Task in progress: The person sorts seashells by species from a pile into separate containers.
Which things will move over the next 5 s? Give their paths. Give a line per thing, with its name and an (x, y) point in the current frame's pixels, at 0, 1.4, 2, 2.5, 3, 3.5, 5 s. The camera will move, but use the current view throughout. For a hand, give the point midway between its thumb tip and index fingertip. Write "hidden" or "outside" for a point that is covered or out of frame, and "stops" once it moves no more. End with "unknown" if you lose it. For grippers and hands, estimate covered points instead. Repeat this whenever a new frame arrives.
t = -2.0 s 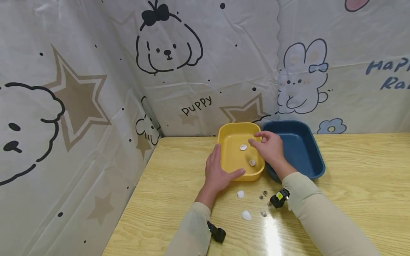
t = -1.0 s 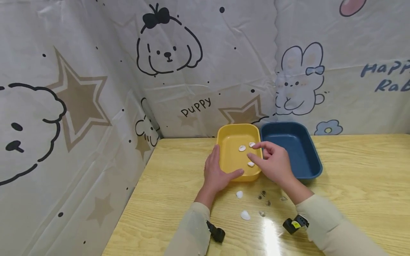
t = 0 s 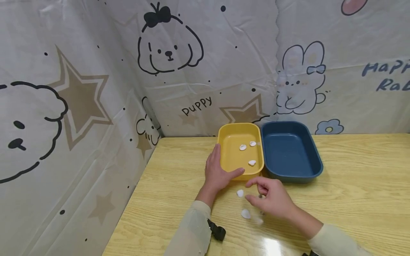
larger white clam shell: (245, 213) (245, 214) (246, 214) (246, 215) (247, 212) (248, 204) (248, 162)
right hand: (245, 191) (244, 213) (243, 213) (244, 215) (245, 211) (246, 203) (246, 162)

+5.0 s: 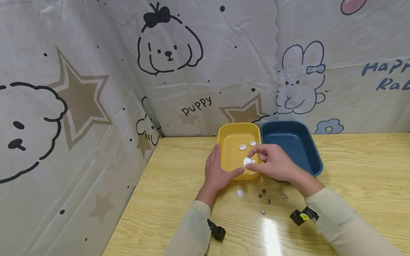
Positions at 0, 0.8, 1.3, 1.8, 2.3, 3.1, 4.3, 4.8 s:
larger white clam shell: (247, 162) (248, 144) (248, 141) (248, 141) (250, 147) (254, 157) stops
right hand: (246, 162) (246, 144) (247, 140) (247, 140) (248, 141) (248, 139) (247, 164) (245, 180)

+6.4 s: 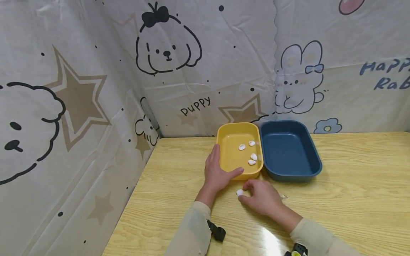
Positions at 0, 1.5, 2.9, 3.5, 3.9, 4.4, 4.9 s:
small white clam shell: (240, 193) (242, 192) (243, 169) (242, 153) (242, 144) (242, 137) (243, 137)
right hand: (240, 192) (241, 191) (242, 169) (241, 154) (241, 144) (242, 138) (243, 137)

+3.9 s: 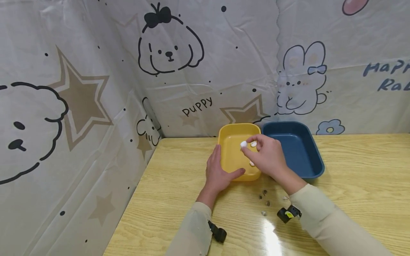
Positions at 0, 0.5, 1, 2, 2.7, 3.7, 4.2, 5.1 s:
small white clam shell: (243, 144) (244, 138) (245, 138) (248, 161) stops
right hand: (243, 145) (244, 139) (244, 138) (242, 142) (246, 142) (258, 158) (268, 170) (279, 188)

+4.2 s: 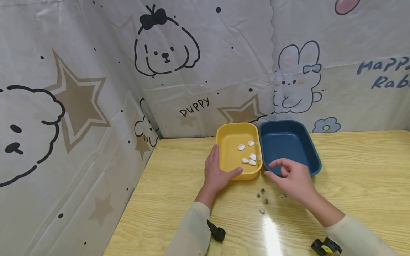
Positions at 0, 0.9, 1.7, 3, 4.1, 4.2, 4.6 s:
right hand: (265, 169) (276, 186) (280, 192) (278, 195) stops

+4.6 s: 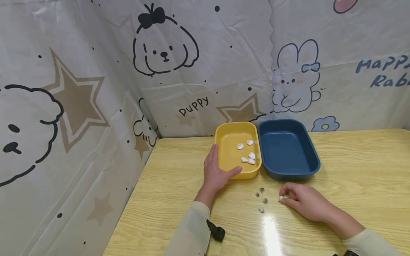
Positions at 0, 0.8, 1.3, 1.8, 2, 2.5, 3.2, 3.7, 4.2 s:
small pale spiral shell: (281, 198) (277, 189) (273, 170) (272, 152) (270, 144) (267, 133) (269, 134) (268, 136) (265, 144)
right hand: (277, 195) (274, 187) (271, 170) (269, 153) (268, 145) (265, 133) (269, 134) (268, 137) (268, 138)

